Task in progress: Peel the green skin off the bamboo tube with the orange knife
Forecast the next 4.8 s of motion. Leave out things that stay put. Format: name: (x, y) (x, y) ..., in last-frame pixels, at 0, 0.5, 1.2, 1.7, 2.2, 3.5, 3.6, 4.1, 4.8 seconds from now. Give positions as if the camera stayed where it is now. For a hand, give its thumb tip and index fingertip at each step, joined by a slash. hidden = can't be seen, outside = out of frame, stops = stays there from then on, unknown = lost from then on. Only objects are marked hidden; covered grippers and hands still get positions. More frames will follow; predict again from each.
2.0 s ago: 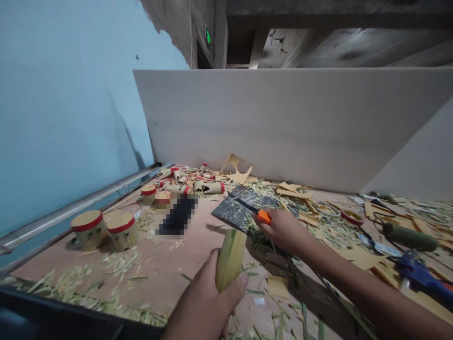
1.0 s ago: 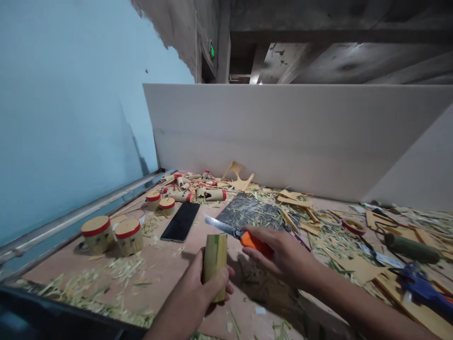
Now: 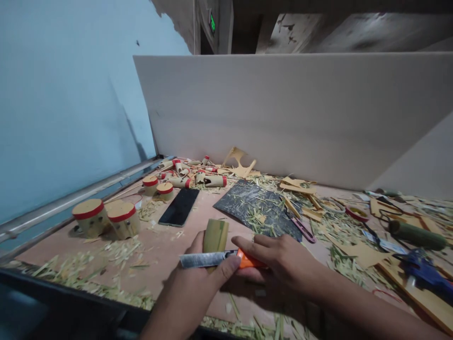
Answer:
short peeled bamboo tube: (214, 247) (215, 254) (212, 253) (213, 258) (215, 252) (220, 266) (223, 264) (256, 231) (282, 191)
orange utility knife: (243, 259) (265, 205) (244, 255) (260, 218) (248, 249) (258, 217) (256, 223) (275, 207) (305, 184)
left hand: (233, 254)/(220, 235) (231, 248)/(224, 248) (232, 253)/(220, 241) (235, 246)/(224, 253) (236, 254)/(225, 252) (225, 237)/(224, 246) (231, 237)/(230, 246) (183, 204)/(178, 199) unknown
right hand: (240, 276)/(230, 245) (260, 208)/(260, 211) (241, 271)/(229, 238) (255, 221)/(249, 205) (247, 252)/(237, 227) (247, 222)/(255, 227) (244, 234)/(252, 232) (259, 210)/(269, 219) (286, 185)/(294, 195)

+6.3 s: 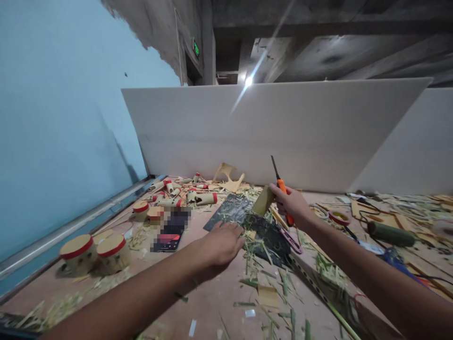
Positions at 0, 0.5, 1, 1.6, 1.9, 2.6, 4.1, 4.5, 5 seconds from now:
short peeled bamboo tube: (263, 201) (256, 219) (243, 236) (244, 237) (244, 233) (236, 222) (229, 237) (229, 240) (229, 241)
orange utility knife: (282, 188) (278, 204) (267, 218) (269, 233) (282, 214) (287, 214) (254, 243) (269, 221) (261, 229)
black cutting mat: (246, 226) (243, 243) (239, 243) stops
left hand: (246, 238)/(244, 239) (245, 225)/(240, 231) (250, 251)/(247, 224) (244, 252)/(251, 229) (240, 246)/(251, 224) (222, 233)/(237, 217) (251, 236)/(243, 231) (248, 227)/(238, 232) (239, 215)/(237, 232)
right hand: (267, 184)/(277, 194) (261, 199)/(273, 210) (254, 223)/(267, 234) (259, 243)/(262, 250) (264, 221)/(265, 229) (272, 226)/(269, 230) (251, 250)/(244, 231) (263, 223)/(262, 218) (255, 230)/(258, 236)

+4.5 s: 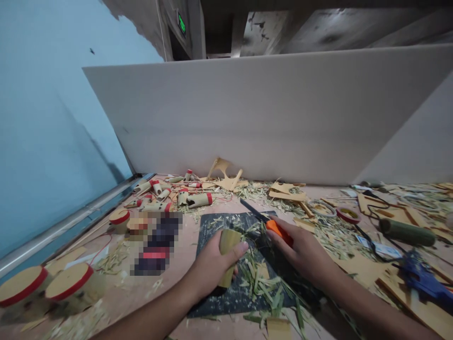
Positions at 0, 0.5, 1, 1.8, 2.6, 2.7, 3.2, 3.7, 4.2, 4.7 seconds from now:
short peeled bamboo tube: (228, 257) (227, 260) (226, 251) (241, 241) (241, 235) (242, 237) (242, 223) (241, 228) (217, 249) (223, 258)
orange utility knife: (275, 229) (266, 240) (281, 232) (284, 237) (278, 240) (279, 241) (289, 231) (285, 229) (273, 229) (273, 233)
left hand: (250, 242)/(238, 244) (239, 228)/(237, 245) (231, 223)/(235, 235) (228, 218)/(234, 218) (240, 244)/(244, 247) (238, 249)/(247, 249) (234, 225)/(236, 226) (231, 221)/(231, 216) (221, 215)/(233, 225) (227, 218)/(244, 244)
right hand: (268, 232)/(265, 223) (259, 243)/(262, 248) (277, 225)/(273, 243) (279, 222)/(271, 237) (270, 224)/(257, 240) (270, 223)/(258, 239) (283, 213)/(269, 222) (275, 216)/(273, 236) (267, 230)/(265, 231) (266, 234)/(264, 237)

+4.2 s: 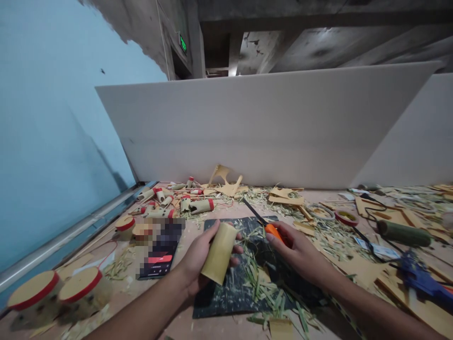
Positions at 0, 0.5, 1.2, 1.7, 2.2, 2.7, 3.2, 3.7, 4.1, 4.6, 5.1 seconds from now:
short peeled bamboo tube: (219, 252) (225, 261) (230, 266) (230, 265) (230, 268) (232, 265) (231, 266) (230, 262) (231, 261) (228, 267) (233, 262)
orange utility knife: (273, 232) (273, 236) (271, 250) (264, 267) (268, 253) (264, 266) (267, 247) (267, 259) (263, 261) (265, 254) (263, 264)
left hand: (222, 219)/(235, 229) (228, 222)/(245, 247) (257, 261)/(247, 244) (259, 265)/(244, 257) (257, 254)/(243, 256) (260, 270)/(245, 253) (256, 247)/(244, 251) (258, 261)/(246, 244) (257, 255)/(245, 255) (253, 250)/(241, 242) (259, 261)/(244, 253)
right hand: (267, 233)/(266, 234) (266, 237)/(264, 241) (265, 258)/(253, 238) (261, 278)/(248, 251) (264, 260)/(253, 235) (260, 275)/(248, 251) (265, 253)/(256, 232) (263, 267)/(251, 244) (261, 265)/(252, 243) (264, 260)/(252, 239) (261, 272)/(249, 247)

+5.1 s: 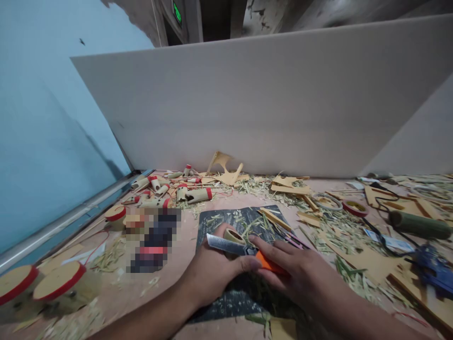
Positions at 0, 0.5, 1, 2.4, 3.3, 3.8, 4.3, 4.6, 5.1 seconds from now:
orange utility knife: (263, 259) (270, 241) (260, 259) (257, 255) (274, 228) (270, 239) (264, 256) (261, 261) (267, 241)
left hand: (259, 257)/(242, 247) (250, 239)/(239, 236) (263, 262)/(247, 242) (248, 236)/(242, 245) (218, 218)/(235, 242) (260, 254)/(245, 237) (260, 260)/(251, 246) (262, 261)/(250, 245) (258, 249)/(243, 245)
right hand: (261, 267)/(248, 240) (269, 248)/(256, 225) (259, 270)/(243, 240) (264, 262)/(245, 239) (272, 239)/(264, 212) (270, 250)/(258, 229) (265, 267)/(249, 238) (261, 271)/(248, 242) (267, 250)/(255, 224)

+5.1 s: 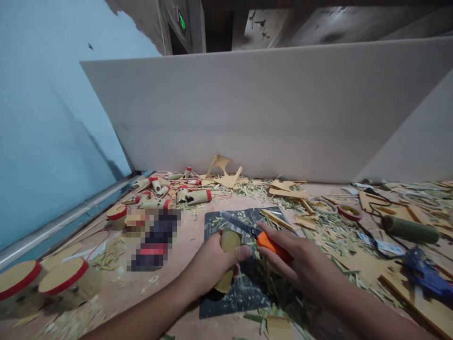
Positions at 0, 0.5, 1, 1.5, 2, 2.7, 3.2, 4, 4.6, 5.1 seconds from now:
short peeled bamboo tube: (227, 261) (231, 255) (227, 254) (230, 251) (233, 254) (232, 257) (232, 260) (233, 259) (232, 262) (230, 261)
orange utility knife: (265, 241) (262, 255) (271, 226) (268, 239) (260, 258) (268, 233) (261, 256) (272, 233) (264, 238) (265, 249)
left hand: (256, 247)/(242, 244) (258, 253)/(246, 242) (247, 228)/(238, 235) (253, 242)/(239, 239) (262, 259)/(248, 245) (252, 236)/(240, 238) (261, 254)/(245, 244) (255, 246)/(244, 234) (257, 242)/(243, 246) (260, 253)/(250, 238)
right hand: (265, 249)/(254, 225) (258, 265)/(249, 240) (269, 231)/(265, 216) (265, 245)/(256, 222) (257, 270)/(245, 244) (264, 241)/(256, 222) (257, 267)/(246, 240) (267, 242)/(263, 232) (262, 248)/(259, 229) (263, 260)/(253, 234)

